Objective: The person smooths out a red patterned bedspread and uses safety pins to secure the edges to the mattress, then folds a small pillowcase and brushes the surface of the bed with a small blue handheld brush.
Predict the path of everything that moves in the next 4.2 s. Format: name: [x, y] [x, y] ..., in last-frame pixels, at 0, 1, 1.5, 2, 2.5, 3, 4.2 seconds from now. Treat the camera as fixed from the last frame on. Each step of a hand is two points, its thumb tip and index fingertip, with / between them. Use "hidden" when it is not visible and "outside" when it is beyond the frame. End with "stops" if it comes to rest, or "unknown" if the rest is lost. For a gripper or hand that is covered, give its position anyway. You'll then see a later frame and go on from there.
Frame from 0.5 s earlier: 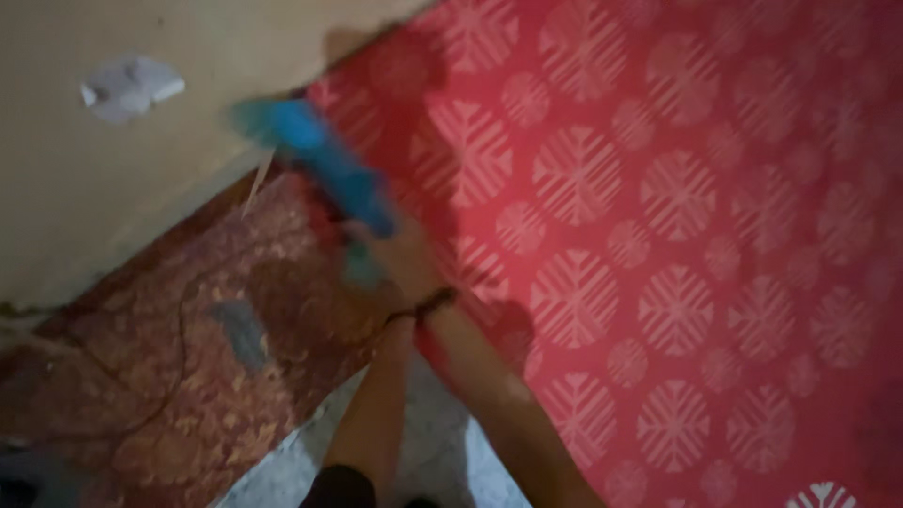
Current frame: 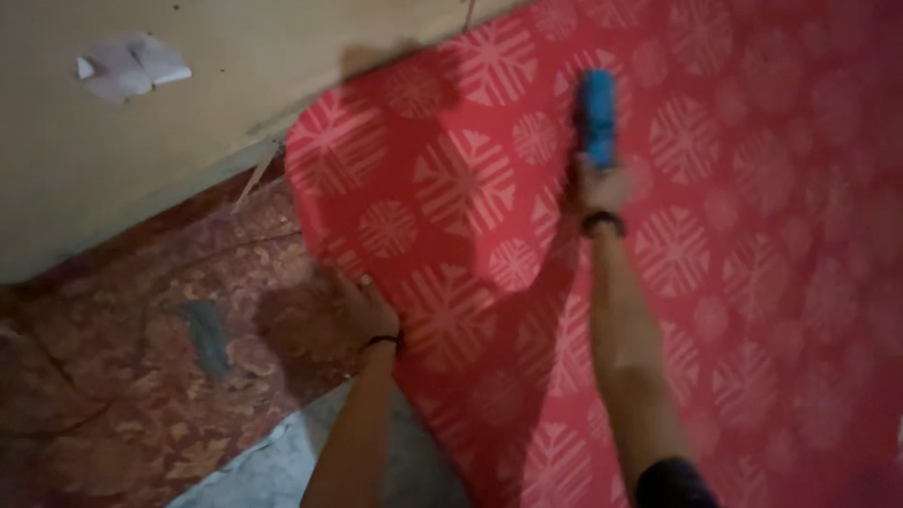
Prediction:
small blue handheld brush: [597, 124] [405, 207] [471, 319] [415, 438] outside outside outside
left hand: [363, 274]/[331, 260] [347, 290]/[352, 275] [331, 422]/[344, 395] [327, 492]/[348, 458] outside outside outside
right hand: [577, 156]/[595, 156] [409, 246]/[425, 226] [479, 378]/[484, 373] [427, 476]/[434, 452] outside outside outside

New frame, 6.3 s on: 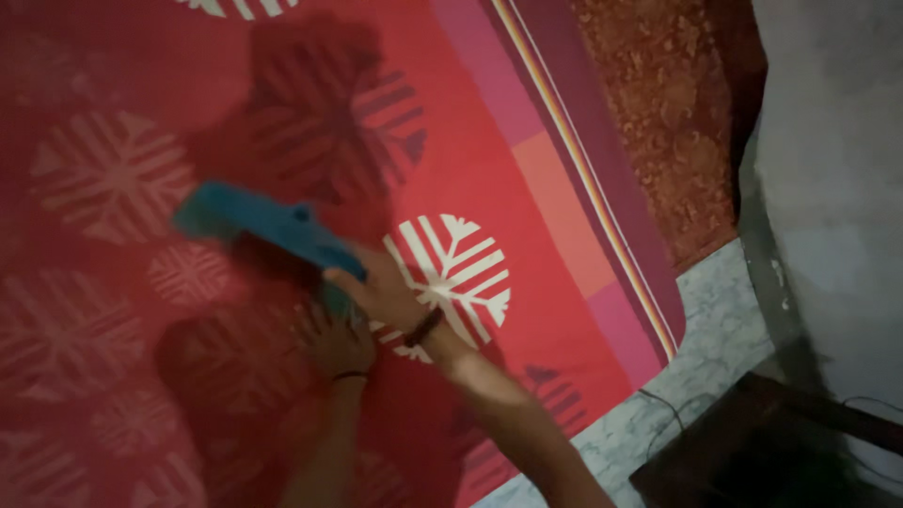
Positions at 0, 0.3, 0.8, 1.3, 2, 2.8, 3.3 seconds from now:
small blue handheld brush: [271, 233] [525, 151] [119, 343] [313, 457] outside [271, 459] outside
left hand: [357, 307]/[327, 283] [361, 316]/[329, 287] [58, 503]/[57, 478] outside outside outside outside
right hand: [351, 261]/[358, 235] [528, 189]/[554, 175] [158, 397]/[181, 380] [314, 476]/[339, 453] outside [274, 483]/[308, 451] outside

